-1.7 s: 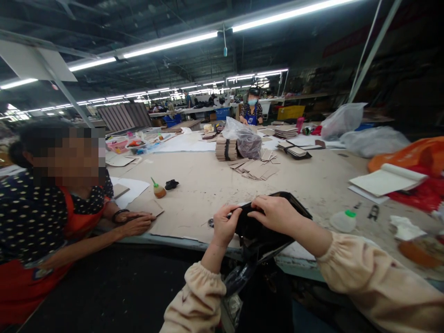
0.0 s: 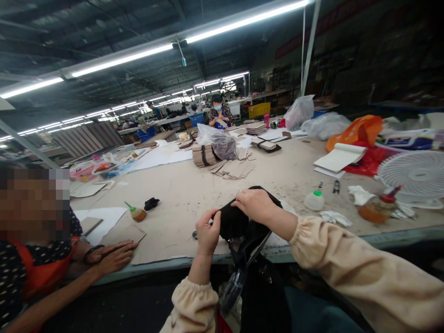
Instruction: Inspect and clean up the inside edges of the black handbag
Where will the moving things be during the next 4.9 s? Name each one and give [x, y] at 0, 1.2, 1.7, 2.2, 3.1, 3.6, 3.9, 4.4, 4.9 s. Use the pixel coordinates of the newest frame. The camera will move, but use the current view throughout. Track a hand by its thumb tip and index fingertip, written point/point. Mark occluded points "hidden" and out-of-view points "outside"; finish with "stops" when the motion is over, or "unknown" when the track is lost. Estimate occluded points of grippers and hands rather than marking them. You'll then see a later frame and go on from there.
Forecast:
black handbag: [248, 228] [250, 228] [250, 225] [248, 227] [251, 223] [251, 223] [251, 225] [253, 224] [253, 221]
left hand: [219, 213]/[221, 212] [224, 209]/[225, 215] [225, 207]/[225, 214] [228, 209]/[226, 214] [238, 198]/[236, 203] [238, 198]/[236, 203] [241, 197]/[238, 199] [243, 193]/[241, 197] [244, 193]/[242, 198]
right hand: [232, 202]/[241, 203] [242, 200]/[239, 192] [242, 196]/[242, 194] [242, 196]/[244, 196] [250, 190]/[247, 188] [249, 189]/[250, 189] [248, 189]/[250, 190] [256, 189]/[252, 182] [255, 186]/[253, 184]

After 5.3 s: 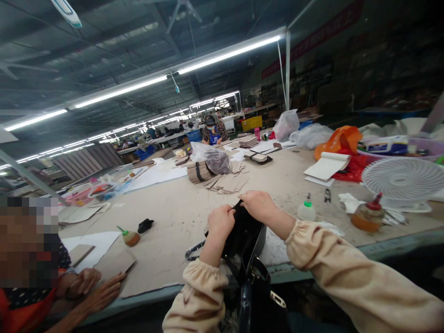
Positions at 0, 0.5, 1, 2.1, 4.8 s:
black handbag: [243, 240] [242, 239] [244, 236] [245, 237] [208, 320]
left hand: [232, 211]/[232, 214] [234, 210]/[233, 212] [235, 205]/[235, 208] [240, 204]/[239, 206] outside
right hand: [242, 203]/[241, 200] [242, 202]/[243, 203] [246, 203]/[242, 195] [244, 199]/[246, 200] [244, 257]/[241, 254]

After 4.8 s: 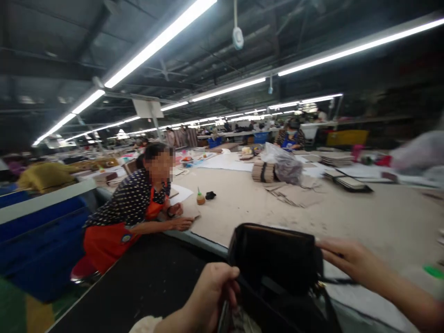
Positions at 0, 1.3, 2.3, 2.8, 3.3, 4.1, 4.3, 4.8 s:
black handbag: [276, 273] [275, 248] stops
left hand: [237, 269]/[236, 289] [270, 226]/[279, 218] [282, 228]/[279, 231] [283, 227]/[280, 230] [283, 227]/[279, 230] stops
right hand: [321, 256]/[313, 254] [322, 242]/[317, 239] [304, 235]/[300, 231] [304, 231]/[307, 239] [306, 234]/[305, 239] [293, 229]/[297, 235] [295, 232]/[293, 229] [305, 229]/[309, 236]

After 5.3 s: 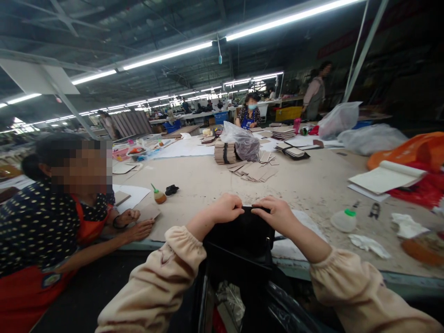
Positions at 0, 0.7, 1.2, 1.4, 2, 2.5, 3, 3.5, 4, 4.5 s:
black handbag: [240, 240] [241, 240] [240, 239] [240, 241] [238, 243] [239, 246] [238, 249] [238, 253] [239, 251] [250, 241]
left hand: [243, 212]/[240, 215] [240, 210]/[237, 213] [239, 208]/[236, 211] [239, 208]/[235, 211] [232, 210]/[229, 212] [233, 207]/[227, 210] [233, 208]/[228, 210] [232, 210]/[227, 212] [227, 221]/[225, 215] [240, 217]/[235, 209]
right hand: [254, 209]/[252, 208] [258, 208]/[253, 210] [252, 208]/[250, 200] [247, 208]/[248, 210] [248, 208]/[253, 213] [249, 210]/[253, 215] [248, 213]/[254, 219] [238, 217]/[247, 218] [241, 215]/[247, 219] [255, 208]/[260, 213]

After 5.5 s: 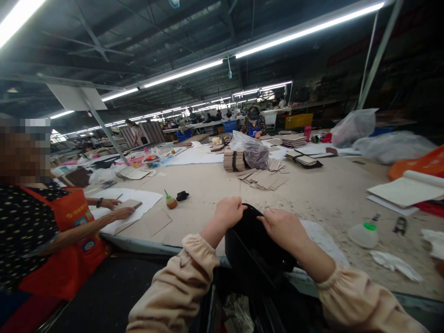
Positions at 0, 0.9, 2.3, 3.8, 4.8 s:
black handbag: [257, 250] [259, 252] [259, 250] [249, 253] [248, 252]
left hand: [246, 206]/[240, 209] [246, 206]/[241, 209] [243, 217]/[236, 204] [235, 207]/[234, 207] [236, 203]/[234, 205]
right hand: [261, 218]/[268, 221] [253, 210]/[258, 213] [250, 208]/[252, 211] [244, 209]/[245, 212] [239, 209]/[248, 213]

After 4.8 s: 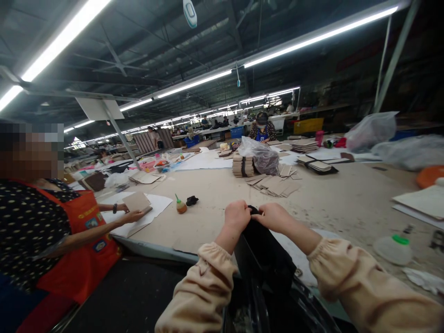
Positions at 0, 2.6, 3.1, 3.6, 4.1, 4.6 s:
black handbag: [263, 261] [261, 254] [255, 252] [256, 240] [263, 249] [261, 251]

